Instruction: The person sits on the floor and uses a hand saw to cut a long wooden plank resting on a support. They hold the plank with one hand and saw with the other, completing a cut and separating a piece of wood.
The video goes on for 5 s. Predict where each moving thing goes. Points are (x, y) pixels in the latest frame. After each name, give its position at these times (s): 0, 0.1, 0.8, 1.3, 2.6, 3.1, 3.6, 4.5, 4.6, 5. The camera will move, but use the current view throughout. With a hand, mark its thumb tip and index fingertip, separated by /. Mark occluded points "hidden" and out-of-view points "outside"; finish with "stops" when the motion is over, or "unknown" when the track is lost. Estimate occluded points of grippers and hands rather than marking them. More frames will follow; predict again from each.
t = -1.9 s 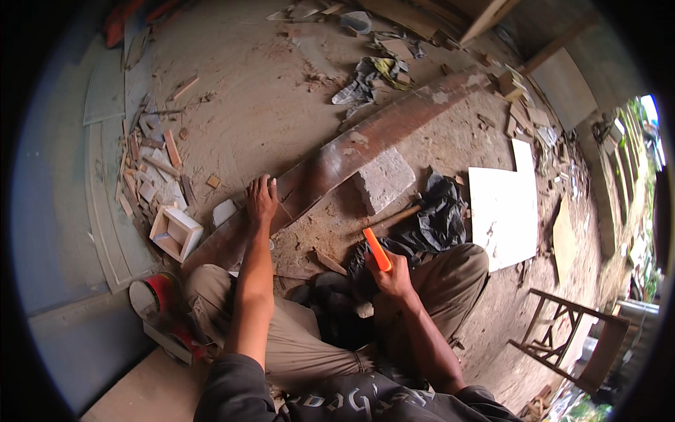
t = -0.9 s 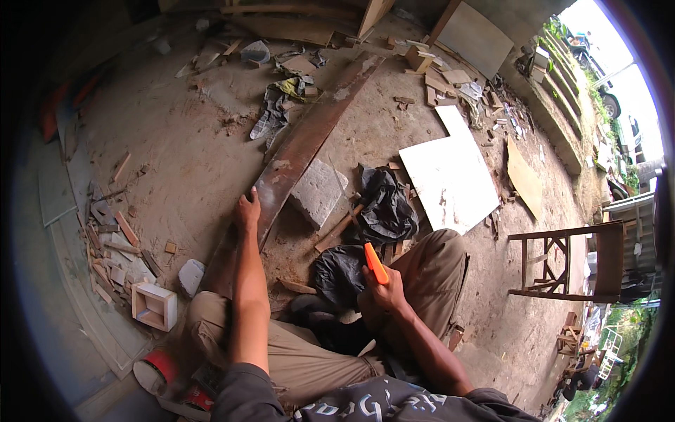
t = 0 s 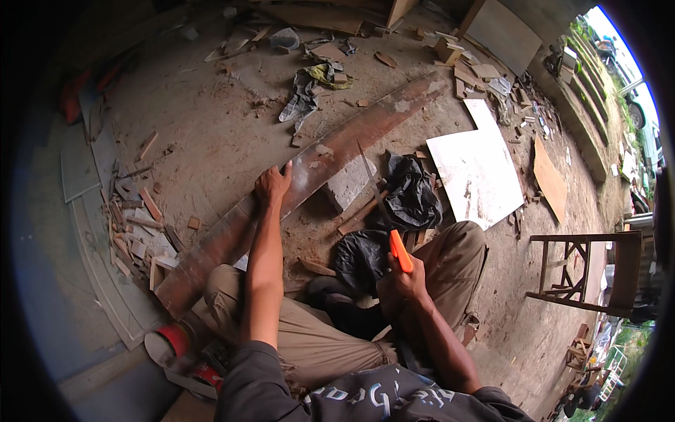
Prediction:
hand saw with orange handle: (391, 228) (388, 228) (367, 223) (357, 230) (351, 257) (349, 269) (320, 285) (295, 264) stops
long reddish-brown wooden plank: (311, 169) (312, 171) (323, 161) (309, 173) (302, 185) (299, 189) (290, 206) stops
left hand: (290, 165)/(277, 173) (290, 167)/(277, 173) (303, 207)/(276, 184) (259, 234)/(227, 230) (281, 250)/(239, 229) (243, 233)/(232, 233) (248, 233)/(240, 236) stops
right hand: (390, 256)/(396, 264) (388, 256)/(396, 265) (361, 264)/(373, 269) (342, 278)/(355, 275) (359, 292)/(363, 288) (354, 296)/(366, 296) (336, 315)/(352, 318) (306, 290)/(320, 291) (309, 293)/(325, 295) (310, 291)/(326, 297)

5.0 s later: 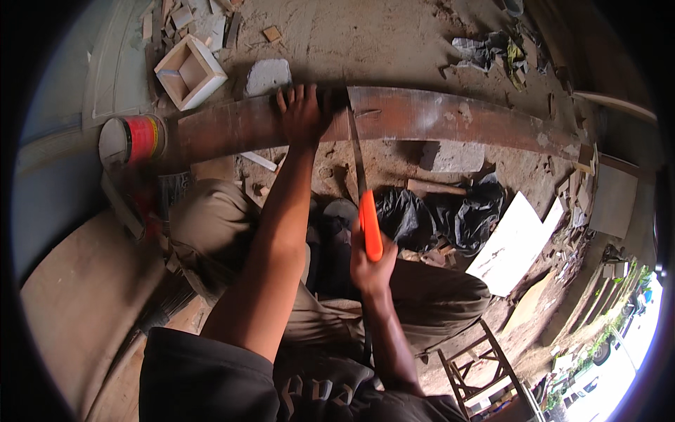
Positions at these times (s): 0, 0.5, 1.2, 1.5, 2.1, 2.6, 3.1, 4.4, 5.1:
hand saw with orange handle: (365, 188) (361, 164) (358, 159) (353, 167) (365, 159) (362, 211) (307, 222) (363, 145) (354, 130)
left hand: (328, 93)/(312, 87) (315, 99)/(310, 89) (328, 95)/(313, 91) stops
right hand: (353, 224)/(358, 241) (350, 215)/(354, 214) (351, 203)/(352, 198) (343, 215)/(346, 212) (357, 207)/(358, 208) (351, 260)/(354, 257) (302, 295)/(306, 282) (358, 201)/(360, 208) (336, 181)/(338, 192)

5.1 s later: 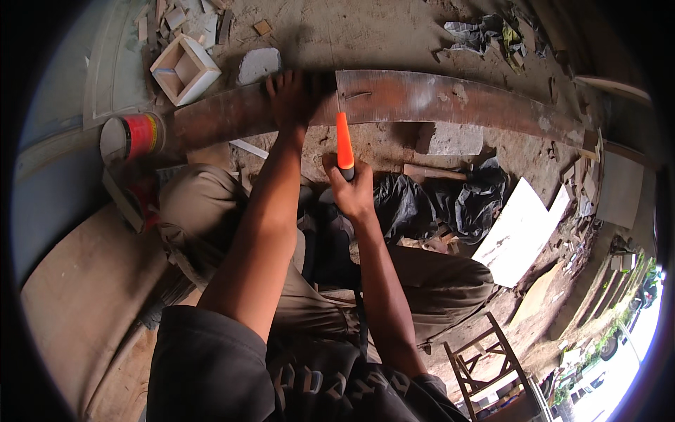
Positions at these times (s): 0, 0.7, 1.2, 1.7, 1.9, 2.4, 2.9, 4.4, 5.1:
hand saw with orange handle: (341, 114) (344, 119) (345, 173) (346, 128) (341, 104) (354, 226) (339, 96) (350, 212) (345, 69)
right hand: (325, 166)/(329, 177) (335, 176)/(337, 181) (331, 226)/(338, 228) (339, 183)/(342, 188) (332, 157)/(335, 161) (339, 279)/(344, 282) (332, 147)/(336, 155) (340, 277)/(341, 276) (342, 120)/(345, 124)

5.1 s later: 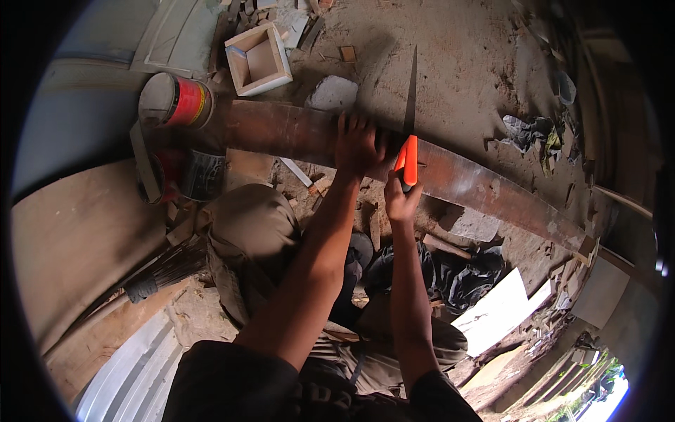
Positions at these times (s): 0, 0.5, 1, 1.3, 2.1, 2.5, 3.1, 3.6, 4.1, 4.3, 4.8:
hand saw with orange handle: (409, 133) (376, 262) (403, 143) (379, 224) (398, 168) (376, 264) (382, 251) (374, 280) (378, 204) (380, 203) (387, 201)
long reddish-brown wooden plank: (432, 169) (428, 166) (430, 174) (425, 167) (427, 170) (427, 169) (427, 167) (423, 165) (434, 162) (433, 160) (454, 173)
left hand: (385, 136)/(372, 126) (382, 130)/(371, 119) (383, 136)/(370, 123) (377, 131)/(365, 120) (381, 135)/(366, 121) (380, 131)/(368, 122) (383, 133)/(370, 122) (380, 129)/(368, 118) (366, 135)/(370, 114) (353, 153)/(361, 127) (361, 173)/(356, 161)
right hand: (389, 178)/(391, 183) (353, 307)/(355, 315) (386, 183)/(387, 193) (357, 263)/(358, 267) (376, 214)/(377, 220) (357, 314)/(358, 320) (360, 302)/(360, 306) (356, 313)/(356, 315) (349, 250)/(354, 241) (351, 248)/(359, 235) (361, 234)/(372, 225)

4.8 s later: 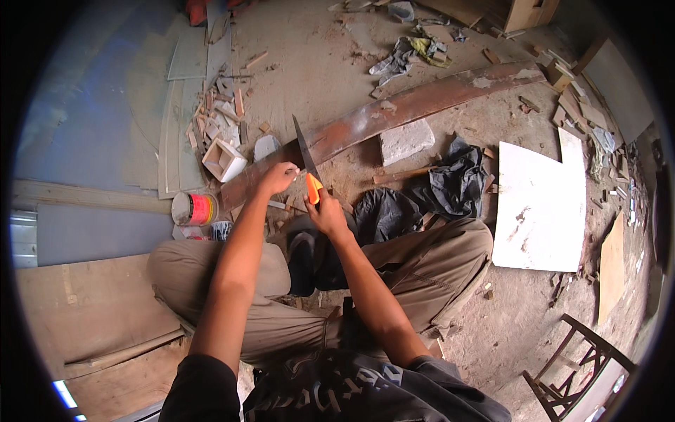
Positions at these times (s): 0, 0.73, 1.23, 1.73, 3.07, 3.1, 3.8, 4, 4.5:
hand saw with orange handle: (309, 169) (324, 184) (305, 172) (291, 148) (324, 166) (327, 164) (319, 176) (321, 166) (312, 165)
long reddish-brown wooden plank: (364, 123) (364, 123) (354, 143) (360, 147) (345, 141) stops
left hand: (297, 171)/(295, 170) (303, 168)/(295, 157) (297, 149)/(291, 145) (299, 151)/(296, 153) (306, 197)/(308, 196) (309, 197)/(310, 195) (308, 208)/(309, 210) (299, 191)/(300, 192) (313, 143)/(313, 164)
right hand: (307, 198)/(320, 193) (321, 204)/(333, 196) (299, 198)/(312, 198) (285, 179)/(299, 180) (312, 181)/(322, 183) (315, 179)/(325, 183) (312, 191)/(322, 200) (308, 182)/(318, 194) (301, 177)/(312, 187)

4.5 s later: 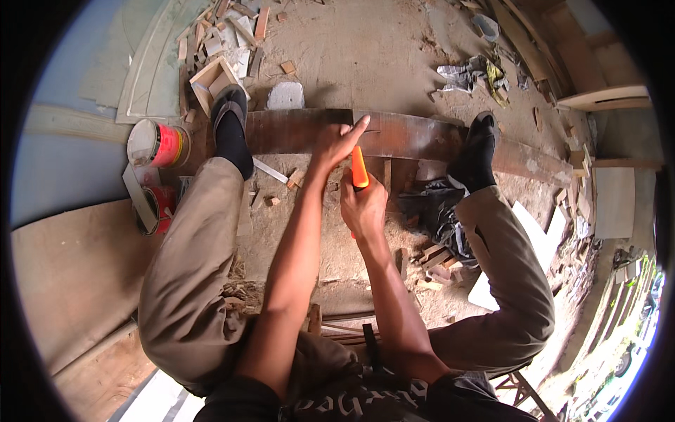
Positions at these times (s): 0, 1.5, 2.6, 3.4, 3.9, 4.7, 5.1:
hand saw with orange handle: (358, 156) (364, 171) (554, 144) (402, 127) (397, 131) stops
left hand: (360, 124)/(345, 146) (328, 161)/(334, 165) (470, 216)/(418, 156) (327, 116)/(327, 113) (288, 111)/(292, 147) (409, 352)/(395, 361) (362, 387)/(343, 379)
right hand: (346, 172)/(352, 186) (354, 196)/(357, 202) (620, 223)/(535, 210) (382, 180)/(399, 156) (343, 187)/(360, 174) (504, 352)/(493, 351) (440, 370)/(441, 359)

